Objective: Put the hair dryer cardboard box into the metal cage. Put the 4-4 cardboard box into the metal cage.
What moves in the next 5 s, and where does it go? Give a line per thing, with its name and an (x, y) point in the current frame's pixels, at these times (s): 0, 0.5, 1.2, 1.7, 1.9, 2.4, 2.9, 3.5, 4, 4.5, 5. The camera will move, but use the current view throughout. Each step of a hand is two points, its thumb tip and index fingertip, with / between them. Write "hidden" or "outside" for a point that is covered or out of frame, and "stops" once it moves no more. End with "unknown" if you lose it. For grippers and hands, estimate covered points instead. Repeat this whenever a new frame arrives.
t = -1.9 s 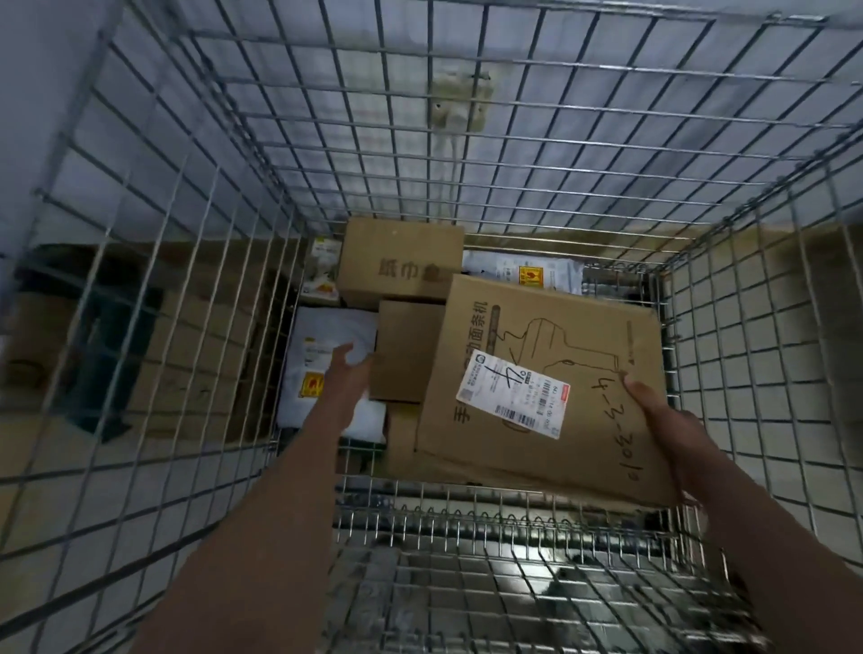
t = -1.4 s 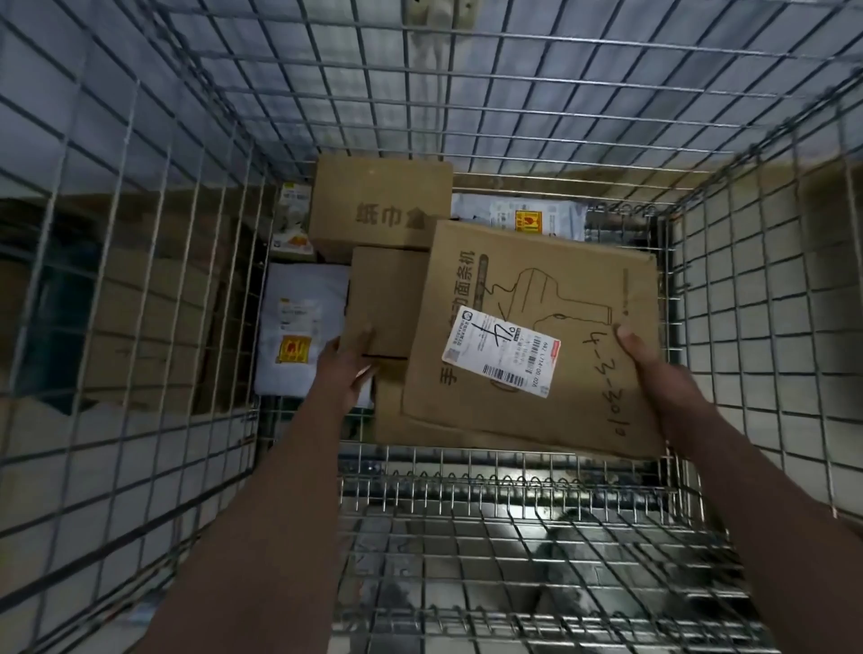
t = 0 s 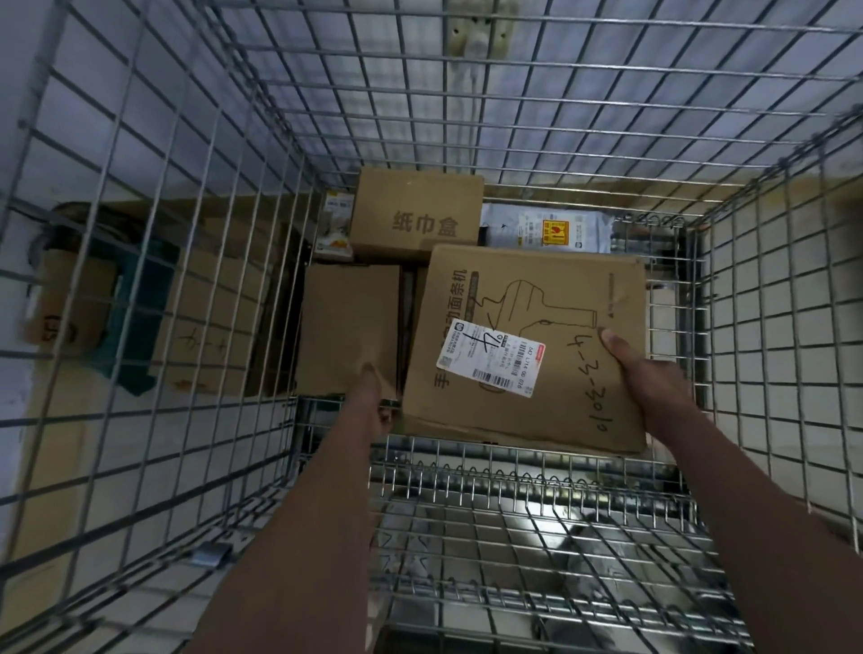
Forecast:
hair dryer cardboard box: (529, 348) (498, 351) (491, 354) (482, 345) (482, 341) (457, 357) stops
left hand: (372, 364)/(390, 384) (422, 352)/(397, 337) (422, 347)/(427, 351) (409, 340)/(406, 339) (409, 333)/(402, 325) (387, 364)/(370, 344) unknown
right hand: (603, 336)/(613, 362) (563, 335)/(567, 361) (567, 357)/(568, 375) (558, 348)/(559, 364) (556, 349)/(560, 367) (611, 368)/(631, 350) unknown

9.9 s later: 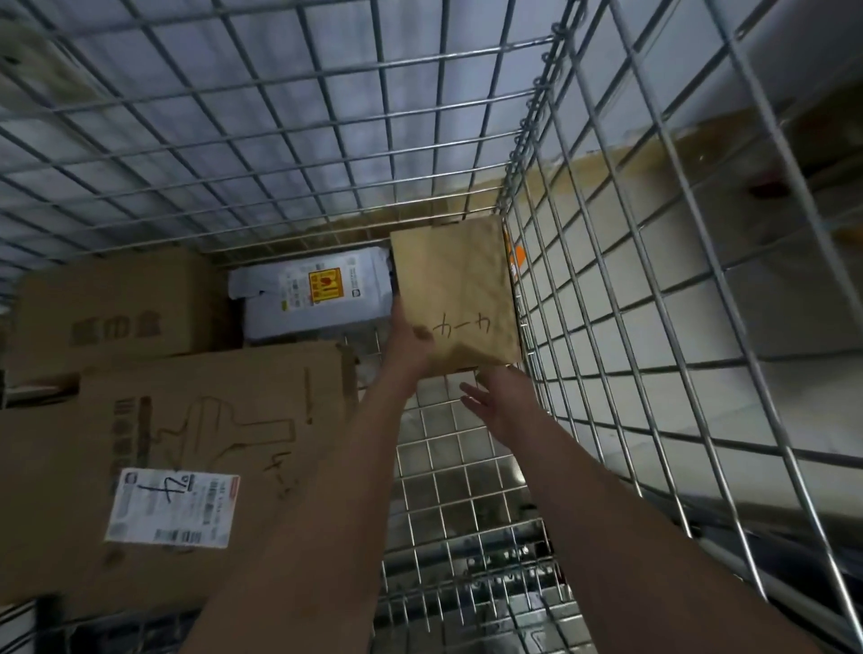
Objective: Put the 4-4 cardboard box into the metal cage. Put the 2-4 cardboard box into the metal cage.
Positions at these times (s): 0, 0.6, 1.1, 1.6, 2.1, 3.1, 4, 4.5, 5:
cardboard box marked 4-4: (454, 294) (454, 314) (456, 301) stops
left hand: (424, 329)/(404, 291) (420, 337)/(400, 313) (413, 331)/(405, 313) (355, 324)/(344, 285) unknown
right hand: (474, 364)/(485, 359) (479, 354)/(480, 362) (481, 356)/(481, 357) (428, 313)/(468, 279) unknown

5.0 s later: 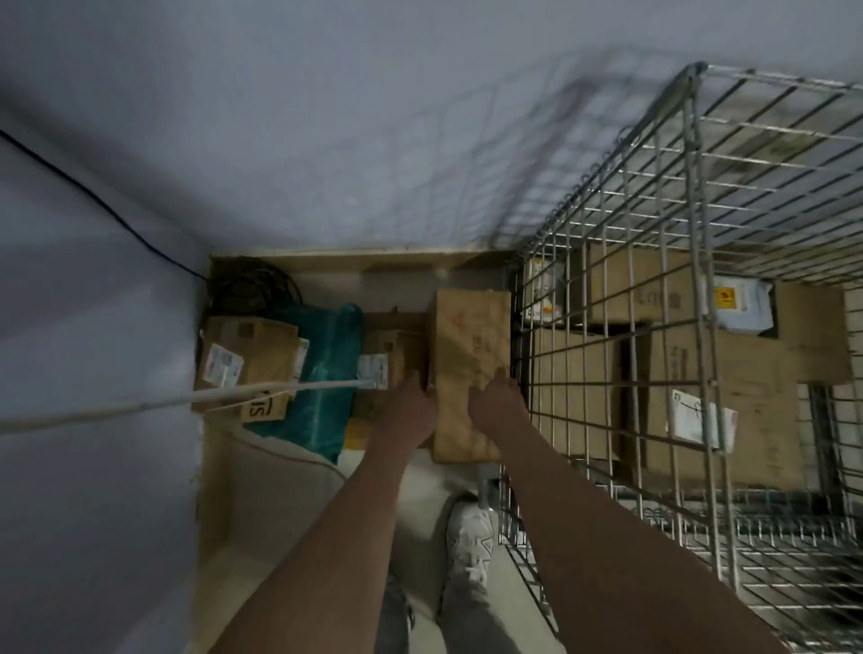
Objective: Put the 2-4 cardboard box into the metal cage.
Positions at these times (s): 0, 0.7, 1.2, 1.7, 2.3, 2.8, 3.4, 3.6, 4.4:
cardboard box marked 2-4: (471, 373) (464, 378) (456, 297) (709, 193) hidden outside outside outside outside
left hand: (432, 382)/(420, 380) (469, 368)/(449, 353) (519, 296)/(404, 270) unknown
right hand: (474, 386)/(501, 371) (478, 380)/(498, 381) (534, 358)/(532, 336) unknown

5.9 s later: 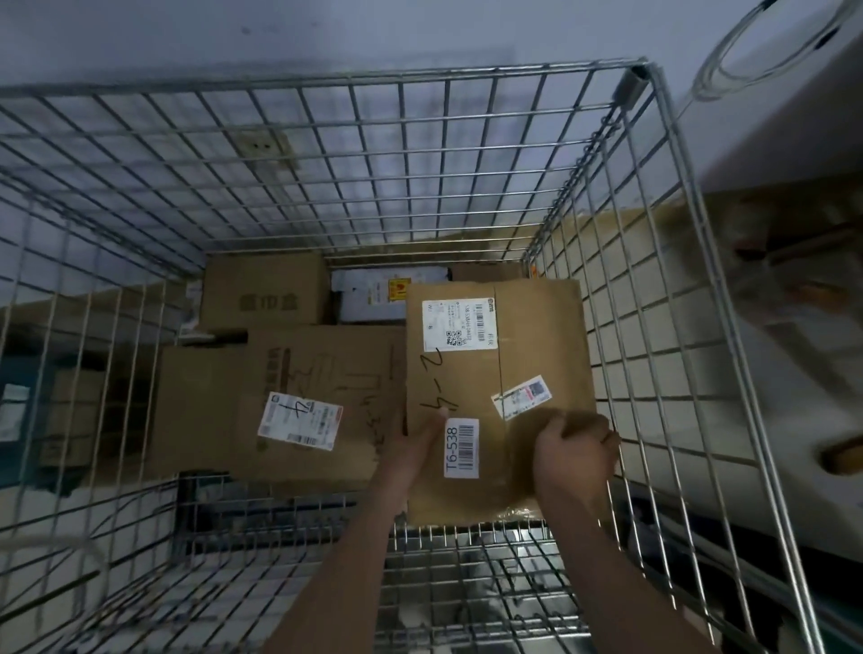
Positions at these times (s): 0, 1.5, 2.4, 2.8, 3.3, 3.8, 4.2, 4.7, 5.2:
cardboard box marked 2-4: (499, 398) (484, 420) (428, 364) (344, 360) (354, 381) (353, 393) (348, 388) (350, 384) (322, 385)
left hand: (451, 406)/(424, 400) (465, 417)/(445, 407) (337, 386)/(365, 399) (268, 438)/(322, 455) (222, 398)/(187, 397) (228, 445)/(201, 453) (214, 435)/(175, 442) (216, 441)/(178, 450) (23, 442)/(47, 431)
right hand: (559, 419)/(595, 424) (549, 384)/(502, 407) (365, 376)/(420, 328) (265, 461)/(267, 407) (352, 439)/(369, 428) (369, 419)/(391, 397) (375, 432)/(400, 398) (378, 427)/(410, 407) (299, 392)/(343, 350)

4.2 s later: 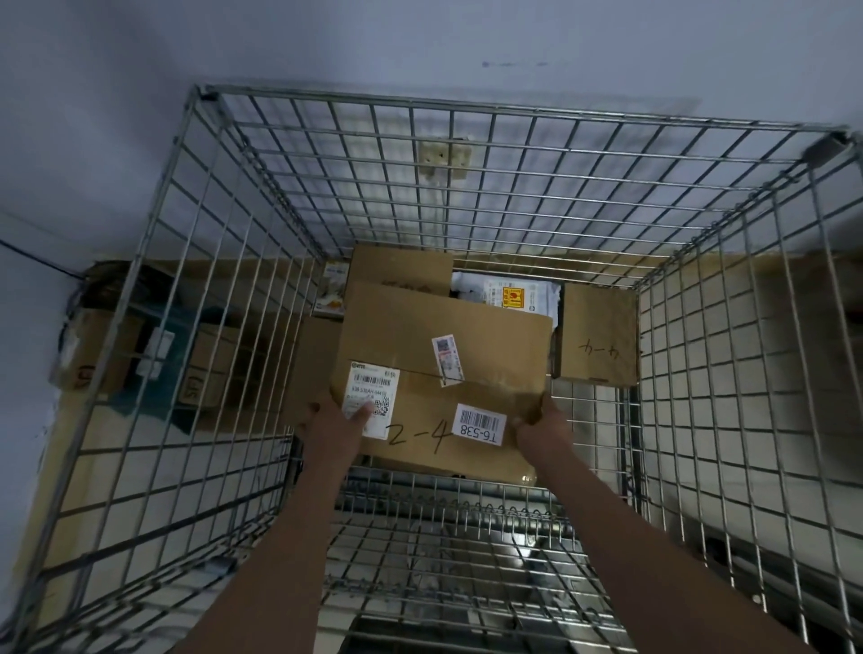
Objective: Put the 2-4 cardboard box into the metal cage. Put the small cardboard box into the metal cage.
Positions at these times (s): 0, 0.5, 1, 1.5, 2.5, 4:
cardboard box marked 2-4: (440, 382) (442, 378) (416, 375) stops
left hand: (374, 398)/(330, 399) (376, 404)/(333, 406) (300, 370)/(290, 367) unknown
right hand: (517, 420)/(536, 394) (518, 417)/(541, 405) (518, 368)/(542, 341) (10, 53)/outside unknown

